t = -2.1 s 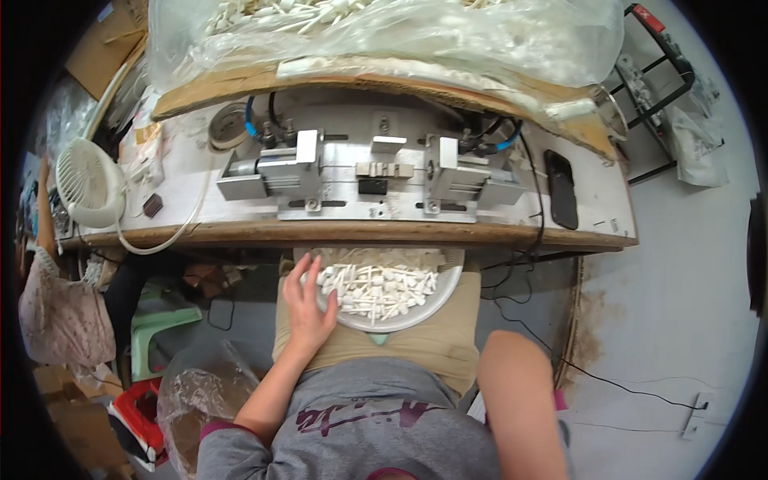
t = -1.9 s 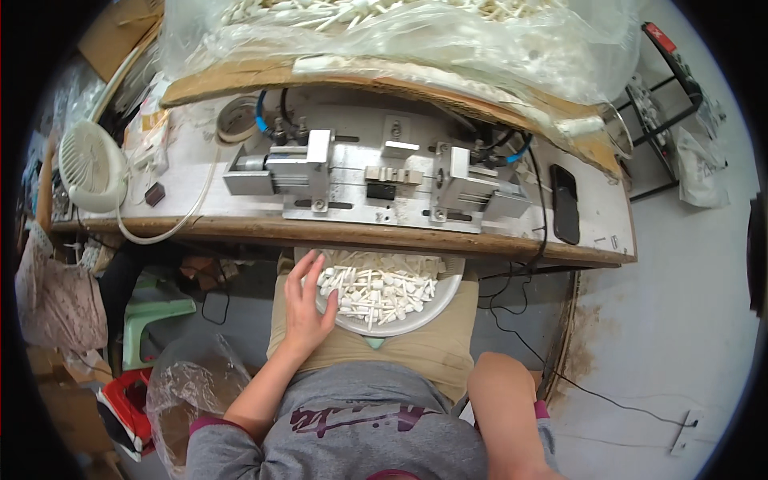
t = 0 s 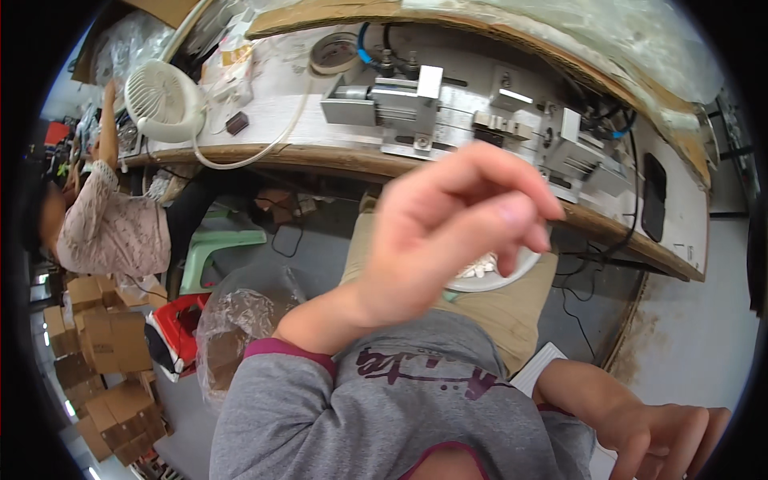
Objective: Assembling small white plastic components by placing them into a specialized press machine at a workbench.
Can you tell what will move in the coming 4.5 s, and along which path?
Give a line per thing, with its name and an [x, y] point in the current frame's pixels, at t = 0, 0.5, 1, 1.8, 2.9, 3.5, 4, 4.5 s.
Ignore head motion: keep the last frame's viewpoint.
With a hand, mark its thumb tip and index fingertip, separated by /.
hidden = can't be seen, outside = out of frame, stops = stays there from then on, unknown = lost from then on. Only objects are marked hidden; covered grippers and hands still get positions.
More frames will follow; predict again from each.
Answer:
left hand: [510, 203]/[541, 206] [570, 432]/[586, 432] outside [687, 427]/[666, 442] [693, 445]/[695, 443] [711, 399]/[709, 416] [677, 367]/[676, 374] [642, 332]/[645, 340]

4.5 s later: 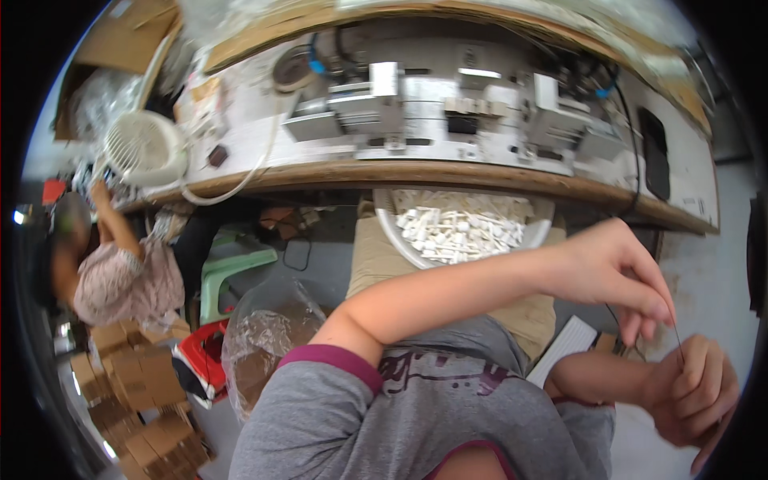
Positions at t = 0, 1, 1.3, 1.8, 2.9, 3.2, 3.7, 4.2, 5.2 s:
white plastic applicator: hidden hidden hidden hidden outside [465, 114] [465, 102] [462, 97] hidden
white plastic applicator: hidden hidden hidden hidden hidden hidden outside [535, 25] [463, 136]
left hand: [657, 312]/[662, 320] [529, 249]/[561, 225] outside outside outside [454, 164]/[465, 131] [461, 165]/[466, 142] [468, 163]/[471, 138] [460, 29]/outside

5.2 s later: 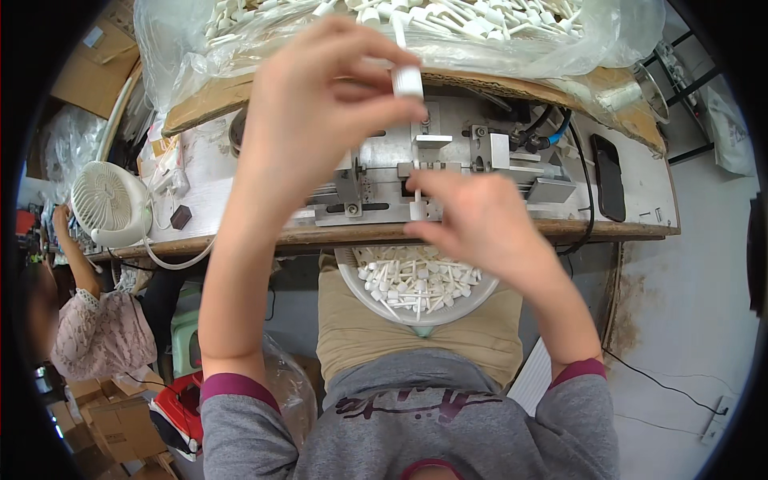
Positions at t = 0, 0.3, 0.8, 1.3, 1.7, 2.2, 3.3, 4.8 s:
white plastic applicator: [404, 62] [418, 170] [416, 156] hidden hidden hidden hidden hidden
white plastic applicator: hidden hidden hidden [438, 201] [418, 158] [416, 173] hidden hidden
white plastic applicator: hidden hidden hidden [457, 185] [495, 191] [463, 217] [382, 311] [415, 299]
white plastic applicator: hidden hidden hidden [478, 213] [515, 215] [484, 244] [468, 206] [411, 214]
left hand: [414, 101]/[418, 65] [416, 231]/[422, 204] [417, 223]/[421, 201] [434, 234]/[434, 185] [417, 227]/[420, 203] [447, 244]/[453, 201] [383, 293]/[368, 291] [405, 334]/[413, 308]
right hand: [420, 206]/[422, 179] [427, 19]/[440, 2] [439, 26]/[454, 21] [465, 176]/[447, 137] [482, 183]/[495, 169] [473, 224]/[472, 194] [451, 238]/[464, 214] [429, 234]/[417, 242]

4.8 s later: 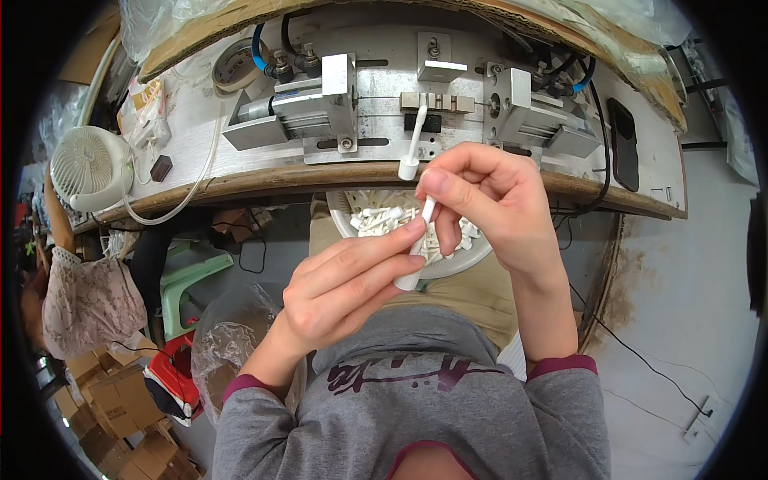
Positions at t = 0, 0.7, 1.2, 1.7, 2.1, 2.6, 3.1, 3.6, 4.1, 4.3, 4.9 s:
white plastic applicator: [416, 246] [424, 255] [416, 162] [421, 103] [422, 89] [412, 139] hidden hidden hidden hidden hidden
white plastic applicator: hidden hidden hidden outside outside outside [417, 100] hidden hidden hidden hidden
white plastic applicator: hidden hidden hidden hidden hidden hidden hidden [407, 62] [424, 91] [423, 91] hidden
left hand: [401, 288]/[413, 258] [398, 298]/[413, 269] [394, 227]/[406, 189] [414, 171]/[417, 144] [421, 162]/[421, 139] outside outside [399, 125]/[419, 68] [420, 164]/[423, 142] [422, 160]/[424, 137] [446, 194]/[447, 153]
right hand: [436, 168]/[421, 178] [453, 179]/[420, 202] [461, 98]/[446, 78] outside outside outside [422, 161]/[428, 149] [443, 48]/[442, 28] outside outside [476, 102]/[455, 135]

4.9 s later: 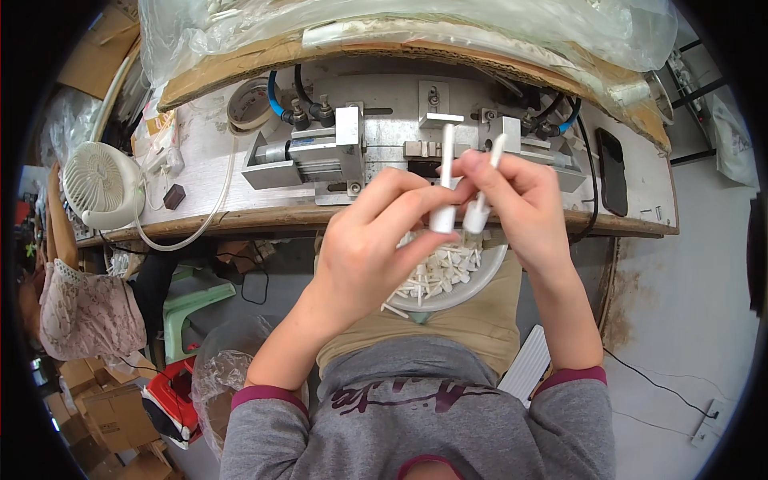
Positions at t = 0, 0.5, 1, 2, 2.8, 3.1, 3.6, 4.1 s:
white plastic applicator: [445, 182] [423, 140] hidden hidden hidden hidden hidden hidden
white plastic applicator: [484, 190] [519, 199] [443, 148] [420, 137] hidden hidden hidden hidden
white plastic applicator: hidden hidden hidden hidden [424, 159] [421, 152] [422, 137] hidden
white plastic applicator: hidden hidden hidden hidden [479, 105] [483, 124] [481, 180] [424, 169]
white plastic applicator: hidden hidden hidden hidden [493, 179] [547, 179] [552, 160] [555, 169]
left hand: [445, 235]/[446, 199] [427, 207]/[428, 182] [431, 207]/[439, 168] [418, 203]/[422, 182] [417, 206]/[419, 175] [422, 213]/[420, 193] [428, 210]/[437, 166] [425, 216]/[427, 193]
right hand: [471, 152]/[452, 181] [526, 163]/[496, 189] [498, 30]/[477, 35] [480, 11]/[486, 2] [471, 149]/[469, 118] [499, 154]/[496, 136] [519, 170]/[505, 155] [543, 159]/[517, 122]

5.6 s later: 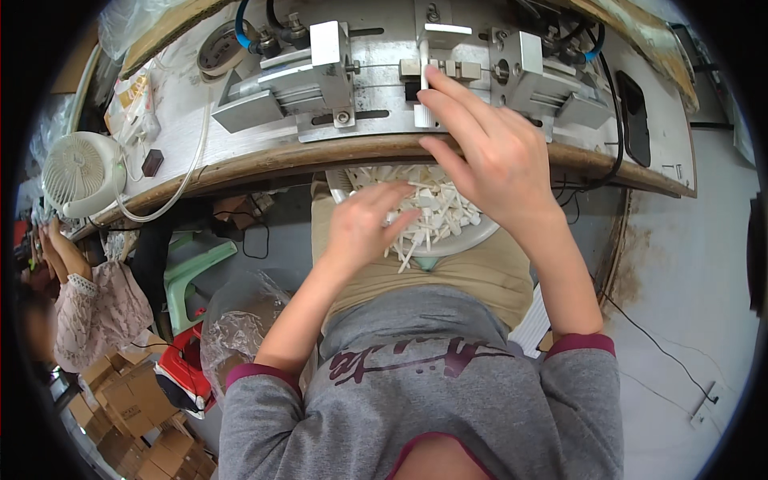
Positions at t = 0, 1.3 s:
left hand: [412, 215]/[409, 192] [354, 213]/[317, 178]
right hand: [438, 145]/[434, 114] [437, 264]/[426, 235]

